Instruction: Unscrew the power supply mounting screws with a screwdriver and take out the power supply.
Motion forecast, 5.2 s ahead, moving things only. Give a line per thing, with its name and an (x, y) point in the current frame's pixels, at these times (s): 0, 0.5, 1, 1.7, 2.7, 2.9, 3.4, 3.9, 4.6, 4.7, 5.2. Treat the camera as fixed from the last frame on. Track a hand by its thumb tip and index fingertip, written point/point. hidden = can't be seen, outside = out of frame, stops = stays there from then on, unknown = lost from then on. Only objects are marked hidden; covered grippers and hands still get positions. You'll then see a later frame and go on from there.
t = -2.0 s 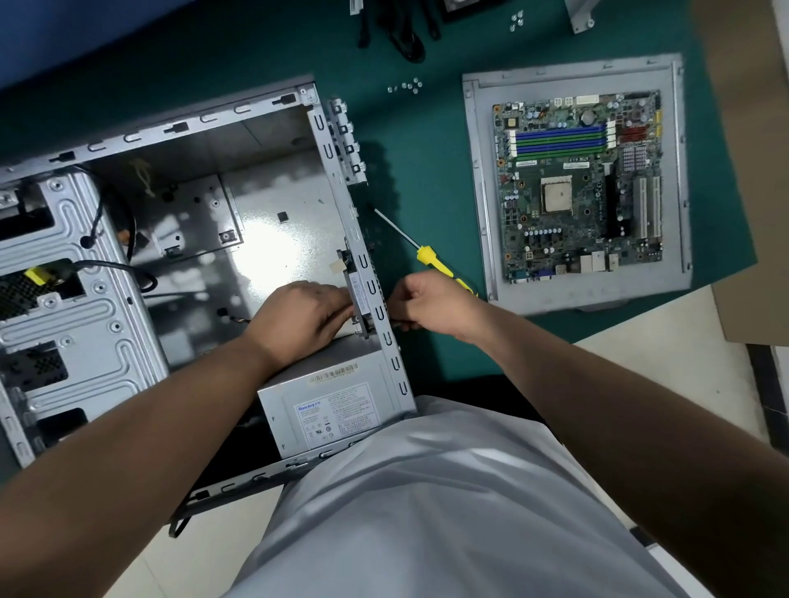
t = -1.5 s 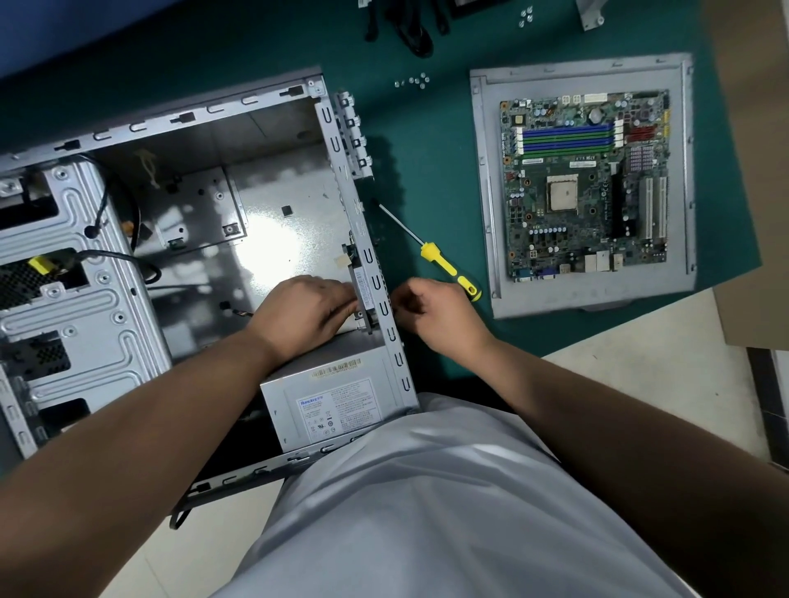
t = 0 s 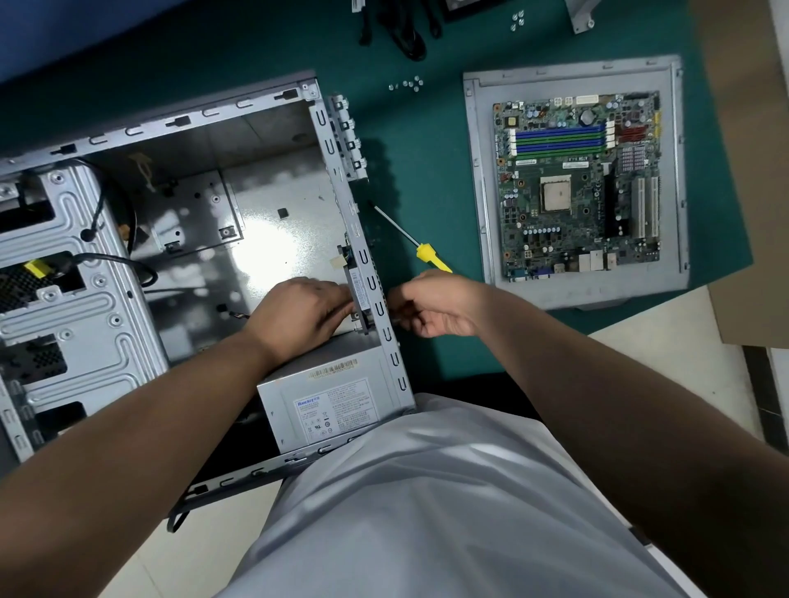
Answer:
black cable with port connector: hidden hidden hidden hidden hidden hidden hidden hidden (221, 311) (206, 320) (257, 334)
left hand: (351, 302)/(346, 306) (351, 302)/(348, 306) (351, 300)/(348, 305) (352, 303)/(348, 307) (350, 303)/(347, 307) (350, 301)/(344, 307) (348, 299)/(342, 305) (354, 302)/(353, 305) (254, 277)/(265, 269) (255, 272)/(266, 260) (293, 275)/(300, 315)
right hand: (387, 310)/(387, 309) (389, 310)/(392, 310) (388, 314)/(386, 309) (396, 301)/(405, 296) (428, 137)/(420, 136) (421, 102)/(411, 101) (415, 89)/(406, 88) (445, 189)/(439, 182) (280, 277)/(270, 240) (250, 275)/(254, 258) (298, 224)/(323, 251)

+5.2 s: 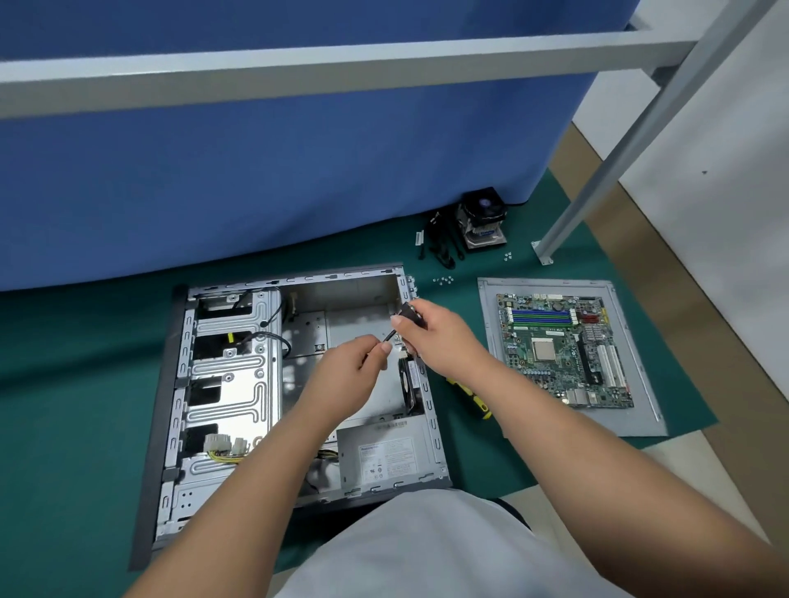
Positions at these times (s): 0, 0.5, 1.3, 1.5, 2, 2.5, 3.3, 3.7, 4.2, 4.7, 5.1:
yellow and green screwdriver: (469, 392) (469, 392) (469, 392) (469, 392) (469, 392) (469, 392) (463, 359) (501, 344) (501, 342) (496, 342) (491, 343)
black cable with port connector: (391, 334) (388, 333) (393, 322) (395, 309) (434, 255) (414, 231) (403, 223) stops
left hand: (386, 343)/(383, 370) (378, 336)/(382, 356) (363, 328)/(363, 332) (360, 296)/(358, 288) (339, 263)/(336, 272) (342, 268)/(340, 272) (355, 291)/(339, 262) (355, 295)/(340, 262) (319, 325)/(314, 294) (279, 411)/(260, 340) (269, 409)/(263, 341)
right hand: (395, 316)/(404, 332) (392, 318)/(404, 333) (430, 319)/(427, 321) (431, 321)/(426, 318) (457, 270)/(454, 269) (439, 257)/(440, 252) (462, 370)/(473, 371) (502, 362)/(511, 356) (488, 348)/(505, 339) (390, 292)/(376, 257) (406, 286)/(388, 269)

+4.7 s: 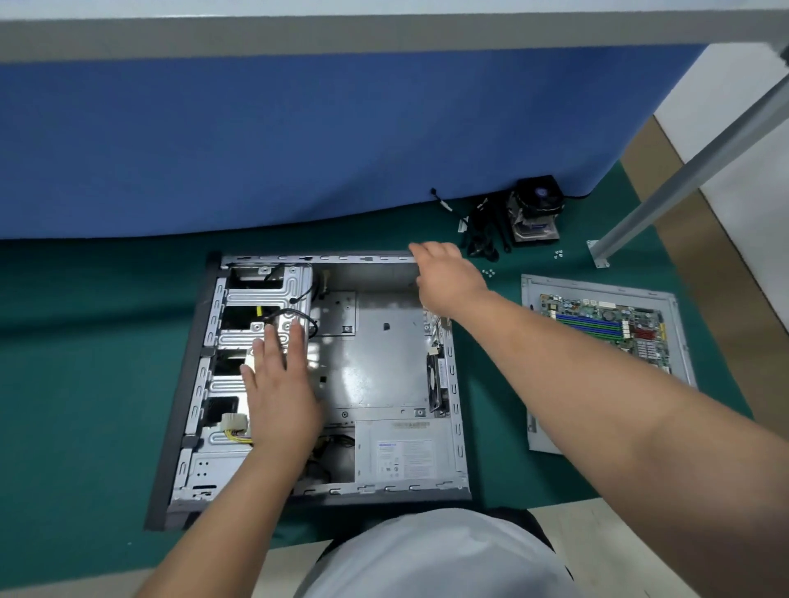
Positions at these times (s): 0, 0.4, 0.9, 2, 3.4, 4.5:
open metal computer case: (318, 376) (316, 379) (333, 360) (369, 336) (381, 342) (378, 341)
left hand: (300, 393)/(287, 319) (291, 390)/(290, 319) (294, 336)/(344, 280) (259, 349)/(254, 299) (226, 260)/(244, 258) (266, 339)/(259, 277)
right hand: (427, 282)/(416, 243) (445, 277)/(428, 257) (485, 329)/(477, 303) (474, 305)/(474, 289) (456, 308)/(486, 283) (486, 346)/(494, 289)

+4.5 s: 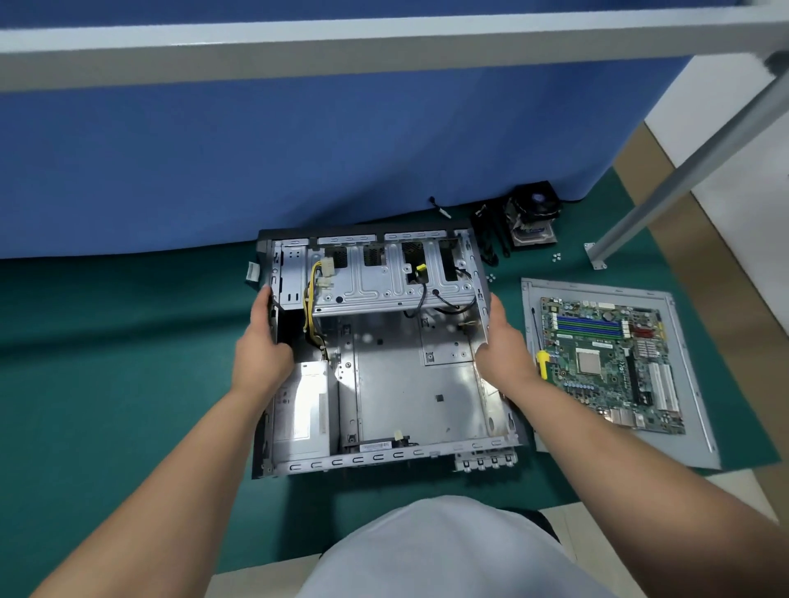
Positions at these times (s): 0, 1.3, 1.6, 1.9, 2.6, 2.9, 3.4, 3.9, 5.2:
open metal computer case: (385, 348) (392, 364) stops
yellow and green screwdriver: (542, 358) (552, 351) (554, 333) (447, 484) outside outside outside outside outside
left hand: (275, 349)/(266, 288) (335, 357)/(336, 321) (339, 357)/(336, 322) (340, 361)/(338, 330) (326, 521)/(330, 513) (348, 527)/(354, 519) (350, 515)/(350, 508) (352, 513)/(353, 507) (371, 548)/(359, 542)
right hand: (491, 350)/(497, 294) (540, 378)/(554, 368) (552, 349)/(539, 352) (478, 411)/(463, 412) outside outside outside outside outside

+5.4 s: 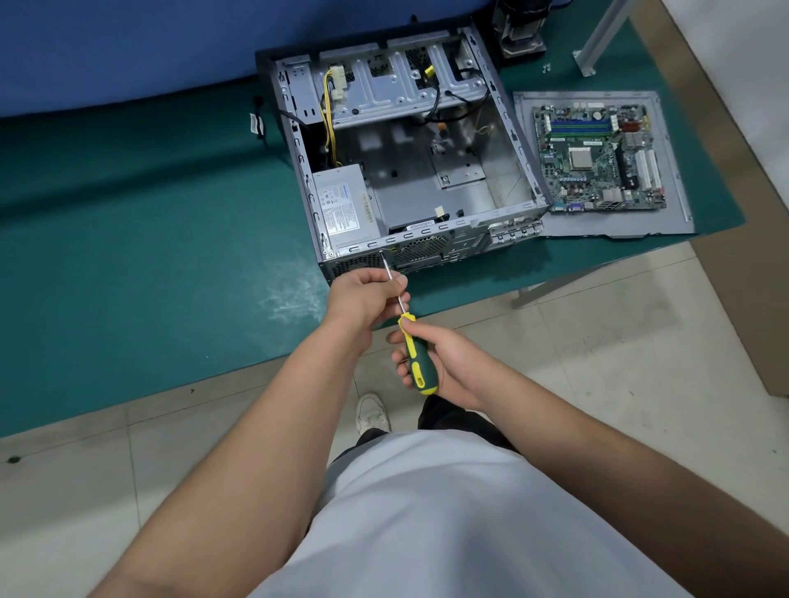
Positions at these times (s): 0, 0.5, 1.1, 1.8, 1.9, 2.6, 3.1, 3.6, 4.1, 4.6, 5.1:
yellow and green screwdriver: (407, 322) (406, 323) (408, 320) (409, 321) (410, 321) (407, 323) (408, 322) (410, 324) (413, 318) (429, 219) (478, 136)
small silver mounting screw: hidden hidden hidden hidden hidden hidden hidden (387, 263) (375, 239) (390, 231) (444, 159)
left hand: (404, 286)/(400, 284) (402, 277)/(399, 273) (396, 284)/(396, 270) (401, 286)/(400, 273) (409, 281)/(401, 280) (389, 253)/(392, 261) (383, 260)/(389, 260) (386, 259)/(388, 261) (368, 238)/(369, 240) (389, 235)/(385, 234) (447, 164)/(441, 157)
right hand: (398, 324)/(388, 344) (393, 336)/(400, 337) (401, 324)/(392, 340) (404, 323)/(394, 339) (400, 327)/(402, 337) (396, 324)/(396, 336) (399, 324)/(399, 336) (397, 329)/(404, 336) (399, 331)/(407, 331) (398, 219)/(395, 227) (446, 154)/(448, 158)

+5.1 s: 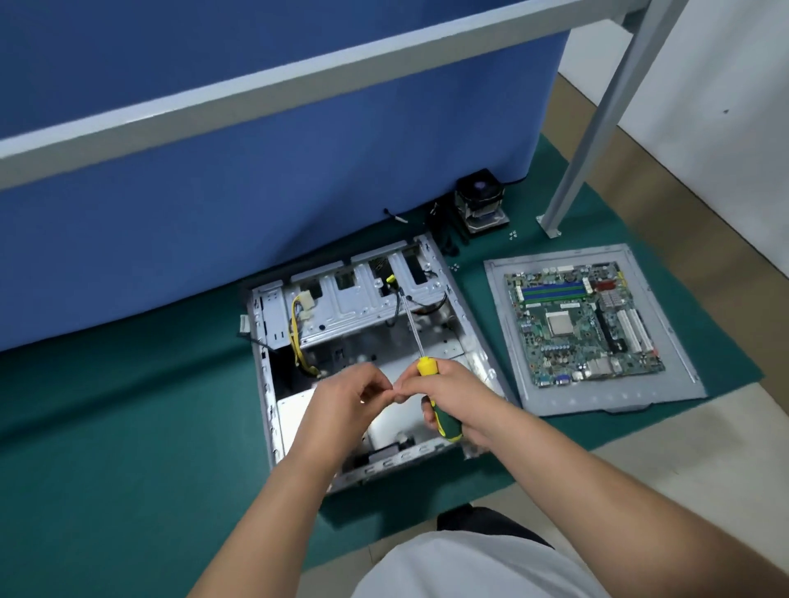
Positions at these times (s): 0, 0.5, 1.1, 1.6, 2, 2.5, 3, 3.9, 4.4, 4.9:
yellow and green screwdriver: (427, 366) (519, 256) (533, 226) (532, 229) (502, 251) (388, 440) (346, 591) (338, 583) (333, 588) (321, 597)
small silver mounting screw: (394, 393) (469, 300) (520, 235) (515, 237) hidden hidden hidden hidden hidden hidden
left hand: (399, 396)/(389, 396) (403, 268)/(395, 246) (398, 269)/(384, 244) (398, 270)/(385, 245) (400, 258)/(389, 242) (339, 381)/(344, 372) (288, 542)/(286, 535) (300, 517)/(301, 508) (300, 517)/(303, 507) (299, 518)/(299, 514)
right hand: (395, 389)/(399, 389) (494, 272)/(493, 269) (525, 232)/(524, 239) (518, 235)/(521, 239) (491, 261)/(486, 260) (375, 458)/(373, 459) outside outside outside outside

